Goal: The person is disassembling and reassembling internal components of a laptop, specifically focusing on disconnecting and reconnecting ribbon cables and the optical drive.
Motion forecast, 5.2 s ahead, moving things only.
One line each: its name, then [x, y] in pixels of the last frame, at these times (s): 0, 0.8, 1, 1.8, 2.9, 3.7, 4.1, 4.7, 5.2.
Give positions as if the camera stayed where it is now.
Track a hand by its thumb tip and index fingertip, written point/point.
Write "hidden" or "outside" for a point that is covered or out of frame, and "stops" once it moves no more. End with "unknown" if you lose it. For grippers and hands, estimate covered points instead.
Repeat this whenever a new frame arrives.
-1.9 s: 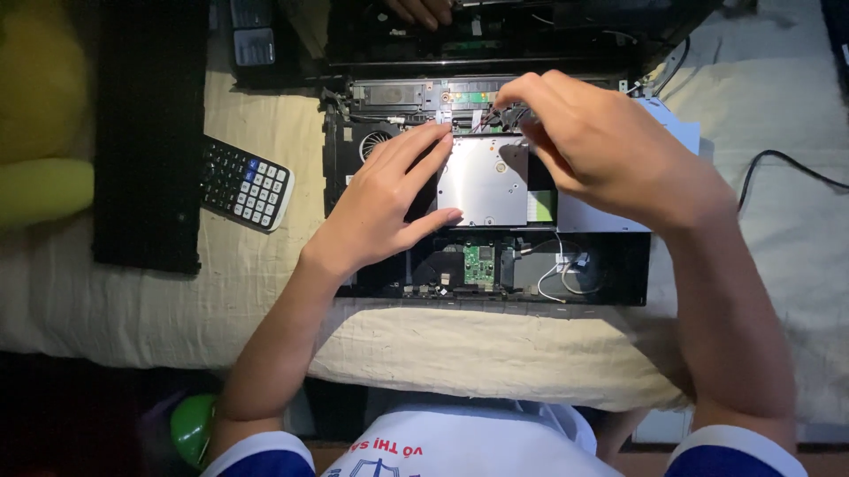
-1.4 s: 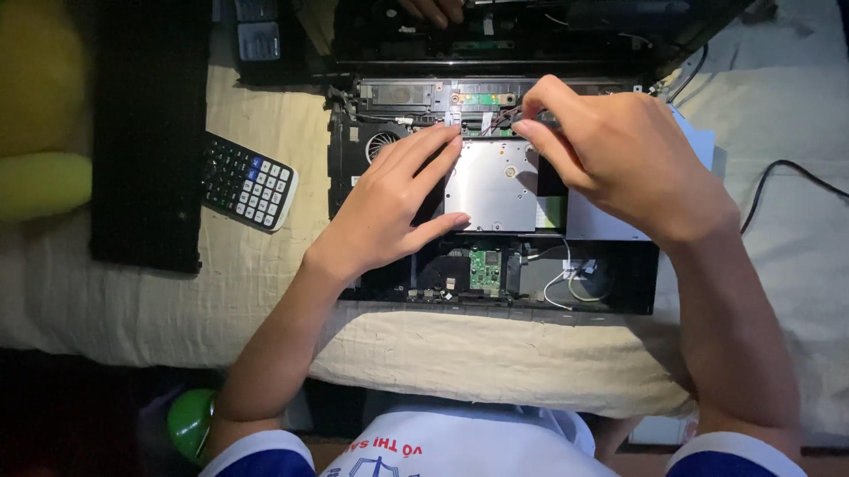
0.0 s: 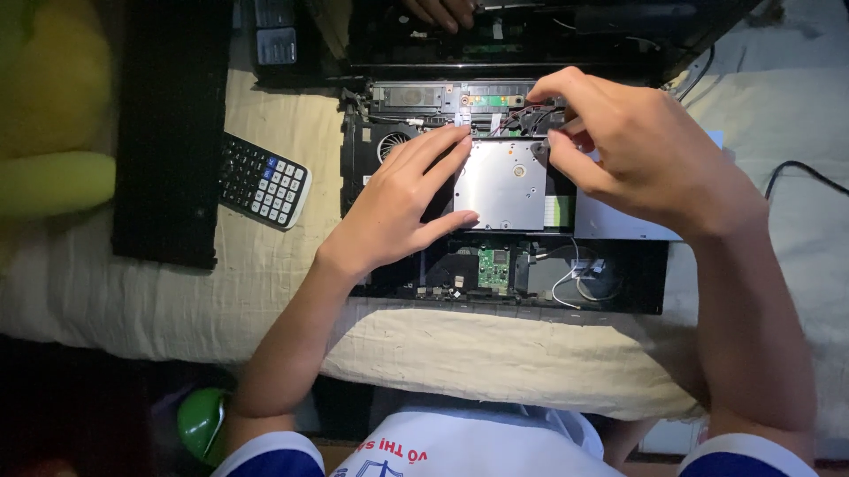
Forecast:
white screwdriver: hidden [450, 112] [447, 114] [445, 109] [526, 223] [603, 201] [558, 169] [508, 133] [466, 103]
left hand: [477, 216]/[472, 141] [474, 215]/[467, 143] [476, 215]/[467, 141] [479, 214]/[468, 145] [479, 235]/[485, 155] [475, 221]/[480, 172] [476, 220]/[477, 174] [470, 225]/[470, 176] [472, 230]/[454, 178]
right hand: [557, 138]/[539, 104] [470, 133]/[458, 101] [464, 129]/[453, 101] [459, 121]/[447, 94] [535, 227]/[539, 229] [571, 189]/[566, 208] [523, 221]/[520, 229] [526, 218]/[518, 228] [461, 108]/[466, 105]

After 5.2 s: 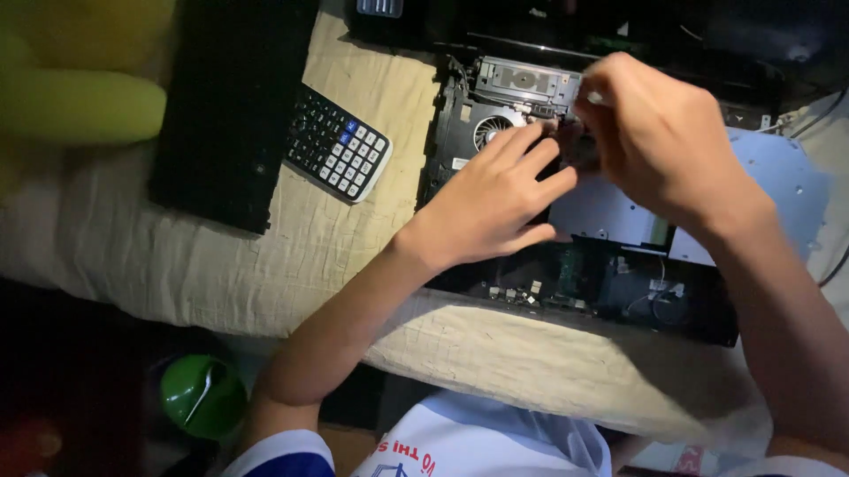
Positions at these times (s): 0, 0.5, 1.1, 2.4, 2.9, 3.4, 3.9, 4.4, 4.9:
small silver metal cover plate: [601, 201] [601, 201] [601, 201] [601, 201] [601, 201] [601, 201] [601, 201] [601, 201] [590, 175]
white screwdriver: [594, 98] [568, 58] [594, 60] [583, 39] [547, 23] [548, 24] [589, 42] [573, 38] [745, 166]
left hand: [566, 235]/[562, 178] [564, 237]/[569, 166] [578, 232]/[574, 155] [572, 212]/[584, 144] [578, 210]/[593, 131] [580, 212]/[590, 129] [594, 168]/[588, 118] [613, 223]/[597, 151] [588, 219]/[535, 145]
right hand: [586, 103]/[593, 100] [570, 64]/[565, 50] [601, 67]/[593, 70] [583, 36]/[616, 35] [559, 41]/[571, 26] [563, 40]/[573, 26] [582, 37]/[597, 44] [583, 36]/[597, 40] [784, 182]/[802, 165]

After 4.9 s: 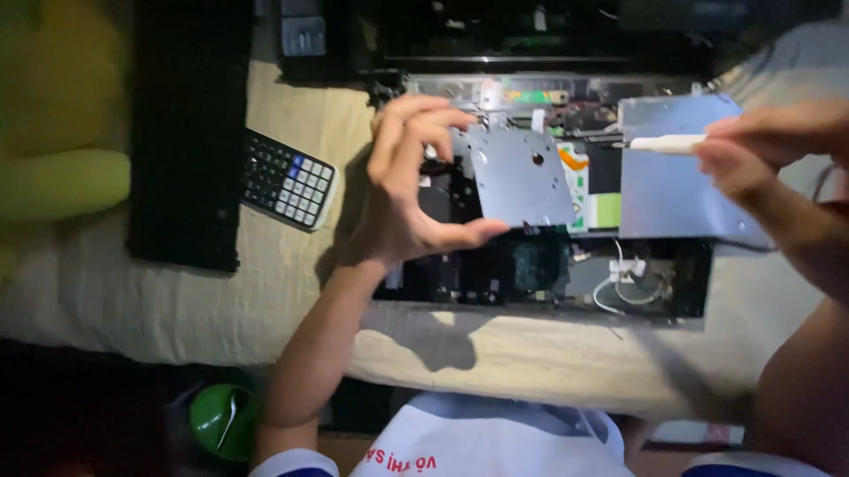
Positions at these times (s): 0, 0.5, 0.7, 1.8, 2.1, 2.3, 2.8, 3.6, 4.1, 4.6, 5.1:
small silver metal cover plate: [519, 176] [506, 162] [506, 151] [458, 158] [193, 198] [195, 188] [201, 166] [199, 158] stops
white screwdriver: [670, 144] [707, 129] [665, 163] [602, 218] [835, 197] [833, 185] [828, 156] [616, 204] [602, 210] [581, 201] [578, 209]
left hand: [505, 225]/[447, 161] [437, 219]/[412, 156] [445, 208]/[416, 155] [453, 227]/[403, 153] [207, 288]/[134, 244] unknown
right hand: [708, 156]/[723, 137] [733, 125]/[743, 124] [663, 183]/[687, 172] [611, 226]/[621, 207] outside/[846, 176] unknown

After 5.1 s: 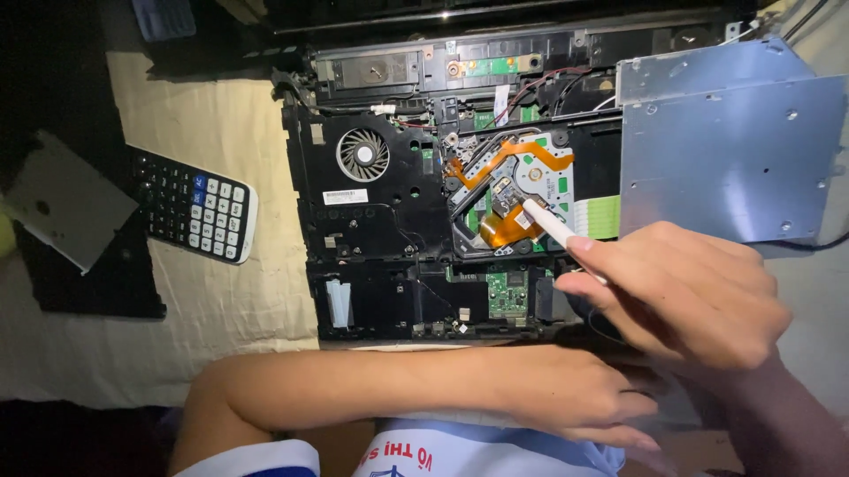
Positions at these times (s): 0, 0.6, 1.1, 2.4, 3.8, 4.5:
white screwdriver: [560, 233] [552, 235] [566, 232] [553, 226] [551, 240] [572, 215]
left hand: [648, 448]/[628, 413] [653, 443]/[646, 401] [652, 423]/[635, 411] [631, 418]/[625, 411] [469, 286]/[483, 122] [465, 279]/[489, 130]
right hand: [574, 267]/[580, 246] [562, 280]/[567, 262] [605, 259]/[574, 241] [587, 256]/[579, 240] [566, 283]/[575, 251] [607, 240]/[607, 230]

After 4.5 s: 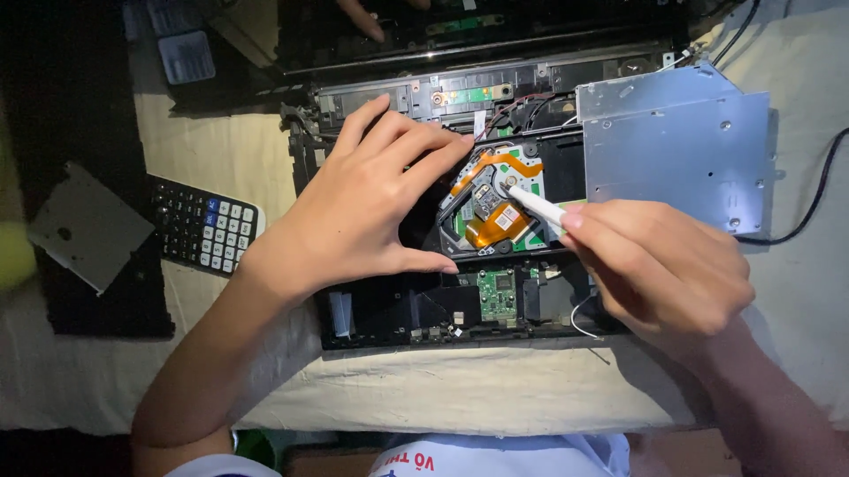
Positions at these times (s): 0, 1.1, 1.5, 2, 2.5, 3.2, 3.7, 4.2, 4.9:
white screwdriver: [541, 208] [556, 217] [564, 210] [555, 210] [559, 216] [555, 210] [555, 211] [559, 215] [574, 218]
left hand: [456, 277]/[468, 142] [456, 279]/[471, 145] [457, 278]/[469, 142] [458, 277]/[470, 142] [460, 278]/[471, 141] [303, 169]/[388, 71] [342, 147]/[406, 83] [457, 273]/[471, 154] [446, 273]/[457, 149]
right hand: [572, 227]/[571, 218] [587, 234]/[589, 233] [591, 225]/[593, 227] [583, 231]/[585, 225] [592, 231]/[589, 230] [589, 225]/[588, 228] [589, 227]/[588, 229] [591, 232]/[591, 228] [584, 251]/[609, 234]

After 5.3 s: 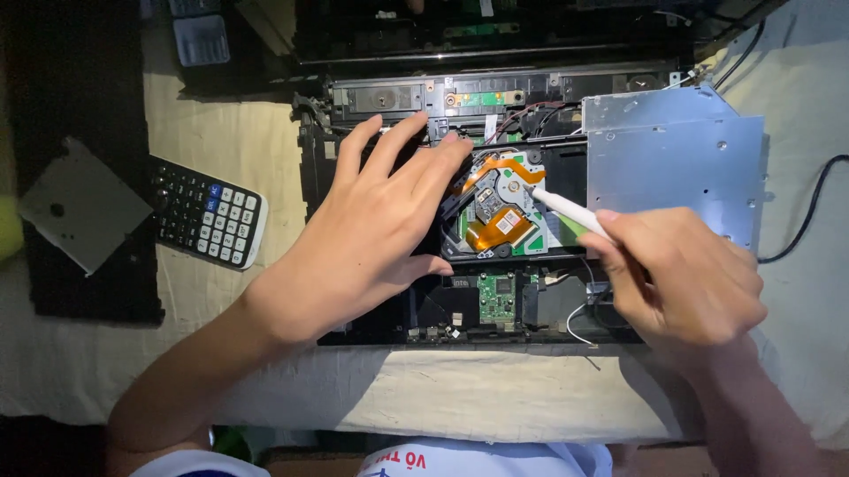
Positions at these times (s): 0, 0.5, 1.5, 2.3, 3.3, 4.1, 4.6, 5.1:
white screwdriver: [570, 212] [588, 231] [573, 228] [574, 231] [572, 219] [585, 209] [573, 210] [586, 211]
right hand: [597, 229]/[606, 220] [613, 241]/[616, 236] [607, 242]/[602, 247] [585, 260]/[599, 239] [618, 220]/[602, 218] [615, 221]/[618, 223] [596, 229]/[600, 225] [638, 217]/[595, 227]

